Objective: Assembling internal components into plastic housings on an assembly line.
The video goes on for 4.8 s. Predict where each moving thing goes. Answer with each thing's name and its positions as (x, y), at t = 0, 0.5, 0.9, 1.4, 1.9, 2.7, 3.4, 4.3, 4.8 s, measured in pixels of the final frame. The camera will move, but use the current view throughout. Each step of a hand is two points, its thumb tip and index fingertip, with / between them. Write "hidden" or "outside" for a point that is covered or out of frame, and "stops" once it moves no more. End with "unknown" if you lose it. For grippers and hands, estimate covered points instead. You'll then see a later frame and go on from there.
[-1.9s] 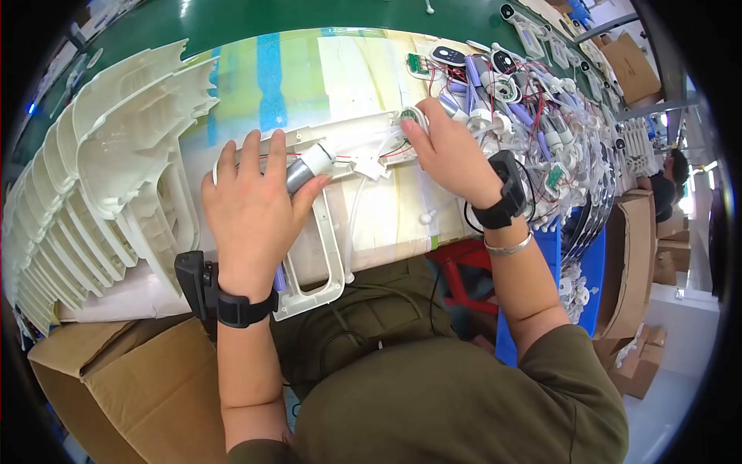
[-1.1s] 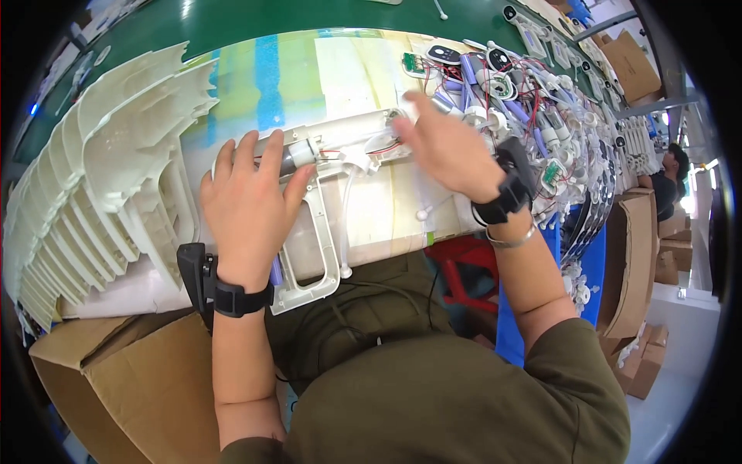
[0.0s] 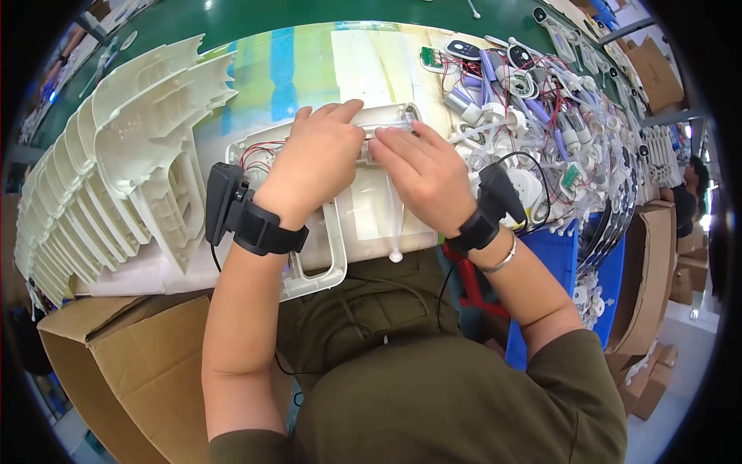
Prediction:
white plastic gun housing: (330, 206) (330, 206) (330, 206) (330, 206) (330, 206) (330, 206) (330, 206) (379, 53) outside
wired motor and battery assembly: (365, 142) (310, 144) (307, 124) (312, 108) (307, 133) (320, 147) (334, 145) (390, 30) outside
left hand: (348, 145)/(353, 137) (270, 172)/(275, 142) (268, 161)/(270, 128) (274, 152)/(277, 141) (279, 179)/(285, 172) (283, 185)/(292, 174) (331, 165)/(327, 120) (282, 217)/(260, 182) (342, 234)/(342, 209)
right hand: (392, 164)/(380, 148) (346, 152)/(336, 130) (331, 130)/(327, 111) (334, 111)/(336, 102) (332, 140)/(328, 118) (361, 163)/(357, 157) (365, 177)/(363, 173) (441, 50)/(431, 46) outside

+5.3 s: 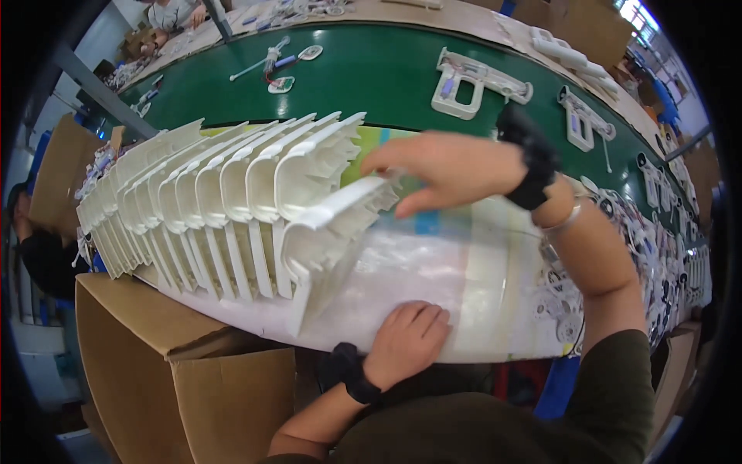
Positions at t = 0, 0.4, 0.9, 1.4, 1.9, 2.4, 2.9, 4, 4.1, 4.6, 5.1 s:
white plastic gun housing: (330, 238) (379, 216) (451, 267) (441, 232) stops
wired motor and battery assembly: hidden hidden hidden hidden hidden (684, 241) (653, 424) (559, 386) (549, 347) (447, 209) (463, 265)
left hand: (442, 331)/(446, 316) (449, 418)/(450, 408) (430, 334)/(430, 300) (405, 317)/(403, 291) (377, 320)/(374, 293) (386, 309)/(381, 283) (575, 437)/(652, 331) (518, 371)/(525, 295) (455, 290)/(474, 240) (404, 207)/(393, 188) (414, 242)/(402, 230)
right hand: (399, 205)/(370, 169) (469, 190)/(462, 136) (514, 253)/(510, 205) (655, 217)/(655, 211) (619, 202)/(624, 200) (709, 219)/(713, 216) unknown

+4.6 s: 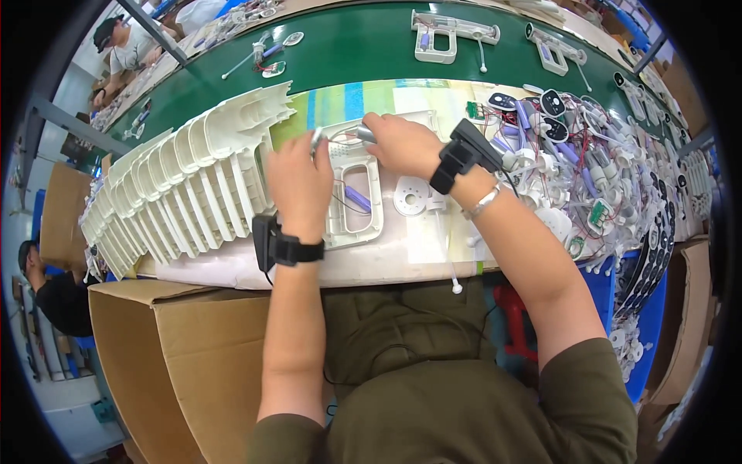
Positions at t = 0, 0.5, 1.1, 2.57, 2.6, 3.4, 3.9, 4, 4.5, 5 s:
wired motor and battery assembly: (366, 137) (393, 180) (386, 182) (336, 191) (336, 194) (351, 179) stops
left hand: (321, 143)/(310, 132) (337, 169)/(322, 161) (331, 189)/(322, 165) (325, 220)/(326, 214) (328, 226)/(327, 219) (346, 242)/(344, 223) (348, 235)/(346, 216) (348, 240)/(347, 220) (344, 239)/(347, 218) (346, 244)/(359, 208)
right hand: (372, 151)/(372, 129) (404, 197)/(398, 174) (401, 197)/(394, 170) (334, 198)/(336, 195) (333, 199)/(338, 199) (370, 199)/(373, 202) (371, 200)/(371, 202) (372, 199)/(372, 202) (372, 196)/(369, 199) (380, 197)/(378, 197)

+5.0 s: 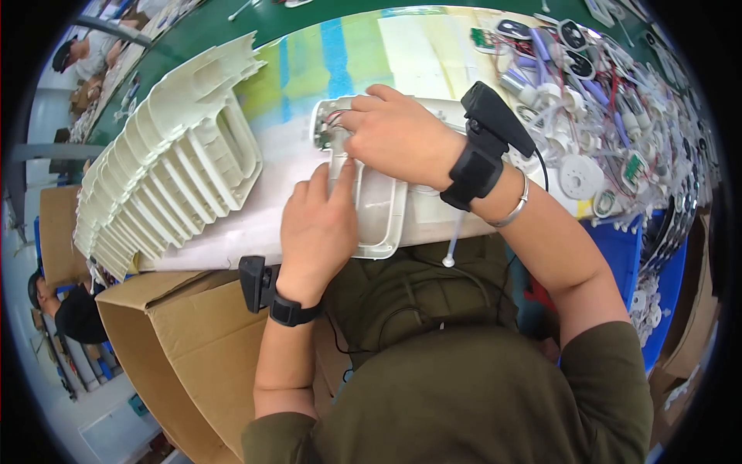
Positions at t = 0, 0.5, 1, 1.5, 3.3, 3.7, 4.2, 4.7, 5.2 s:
wired motor and battery assembly: (333, 128) (390, 120) (379, 150) (400, 126) (364, 125) (372, 135) (377, 134) (373, 129) (372, 119)
left hand: (339, 207)/(348, 162) (348, 187)/(334, 154) (373, 126)/(387, 117) (394, 134)/(396, 125) (371, 161)/(340, 113) unknown
right hand: (372, 146)/(370, 147) (492, 143)/(488, 110) (462, 190)/(445, 174) (455, 120)/(448, 114) (449, 90)/(473, 91) (457, 101)/(483, 104) (458, 108)/(480, 111) (462, 105)/(475, 98) (441, 133)/(432, 116)

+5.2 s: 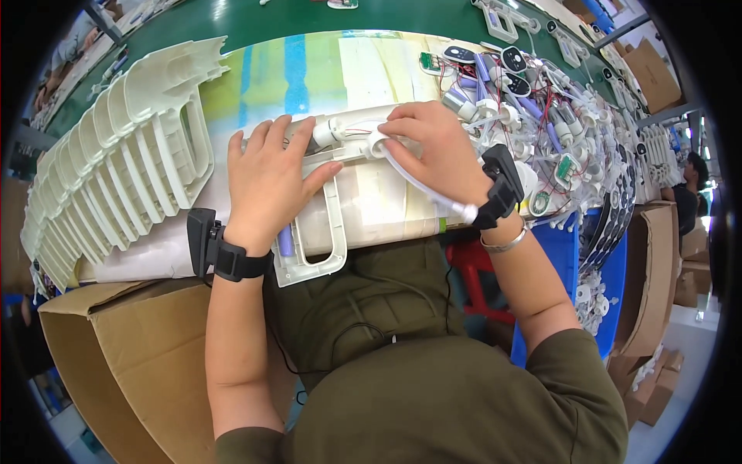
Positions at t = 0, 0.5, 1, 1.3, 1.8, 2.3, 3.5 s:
wired motor and battery assembly: (325, 133) (324, 139) (324, 117) (323, 113) (311, 141) (332, 135) outside
left hand: (333, 166)/(310, 123) (330, 169)/(307, 123) (278, 169)/(285, 147) (288, 152)/(293, 143) (293, 165)/(288, 158) (326, 151)/(328, 109) (341, 221)/(333, 197)
right hand: (392, 142)/(385, 126) (401, 166)/(390, 143) (340, 132)/(326, 106) (338, 123)/(331, 98) (335, 142)/(334, 125) (355, 159)/(352, 152) outside

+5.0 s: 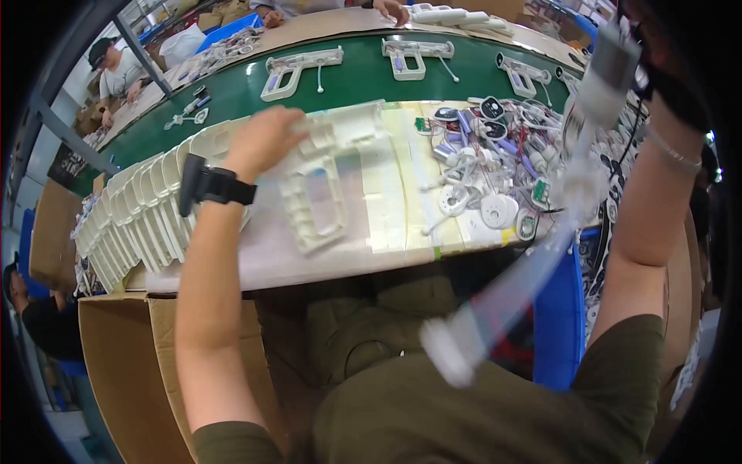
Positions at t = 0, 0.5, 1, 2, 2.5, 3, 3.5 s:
white plastic gun housing: (319, 162) (351, 202) stops
wired motor and battery assembly: (609, 75) (406, 253) (400, 203) (379, 152) (365, 164) (362, 170) (367, 164)
left hand: (334, 118)/(331, 103) (400, 184)/(405, 144) (351, 116)/(352, 106) (310, 151)/(314, 154) (313, 179)/(296, 159) (313, 190)/(301, 167) (331, 200)/(316, 173)

